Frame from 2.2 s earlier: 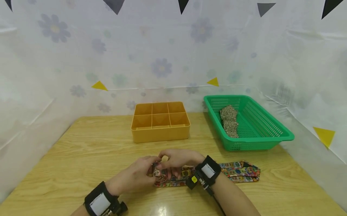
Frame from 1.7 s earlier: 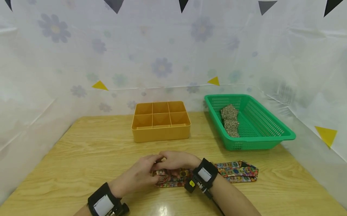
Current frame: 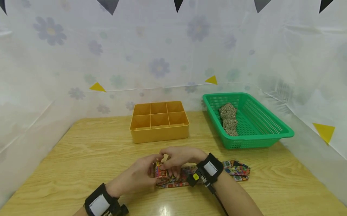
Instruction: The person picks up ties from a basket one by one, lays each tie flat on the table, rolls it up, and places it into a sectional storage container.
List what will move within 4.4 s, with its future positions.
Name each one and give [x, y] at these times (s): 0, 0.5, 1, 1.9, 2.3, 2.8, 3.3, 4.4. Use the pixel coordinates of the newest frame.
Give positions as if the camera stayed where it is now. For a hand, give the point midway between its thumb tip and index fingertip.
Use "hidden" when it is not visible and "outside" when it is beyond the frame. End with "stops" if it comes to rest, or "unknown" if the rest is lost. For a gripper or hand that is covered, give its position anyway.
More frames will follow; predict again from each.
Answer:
multicolored patterned tie: [182, 176] [181, 177] [179, 177] [176, 178] [176, 178] [172, 178] stops
right hand: [160, 166] [154, 171] [158, 168] stops

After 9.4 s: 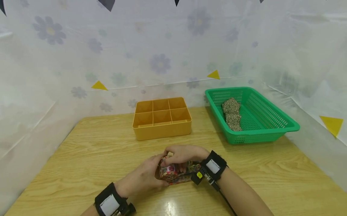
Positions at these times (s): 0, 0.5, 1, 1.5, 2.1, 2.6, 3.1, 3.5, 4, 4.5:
right hand: [164, 163] [165, 160] [160, 159] [163, 160] [165, 159] [167, 156] [164, 162] [167, 161] [169, 159] [164, 165]

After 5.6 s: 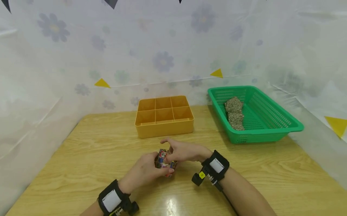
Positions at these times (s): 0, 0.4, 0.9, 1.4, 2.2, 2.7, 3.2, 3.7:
multicolored patterned tie: [165, 161] [164, 153] [159, 132] [151, 123] [147, 117] [148, 121] stops
left hand: [170, 166] [169, 161] [160, 136] [153, 126] [146, 121] [149, 120] [150, 121] [146, 110]
right hand: [164, 152] [161, 147] [179, 120] [186, 113] stops

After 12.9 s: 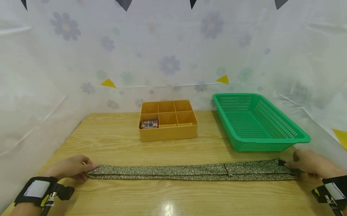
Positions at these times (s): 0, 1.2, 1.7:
right hand: [291, 165] [210, 156] [181, 154]

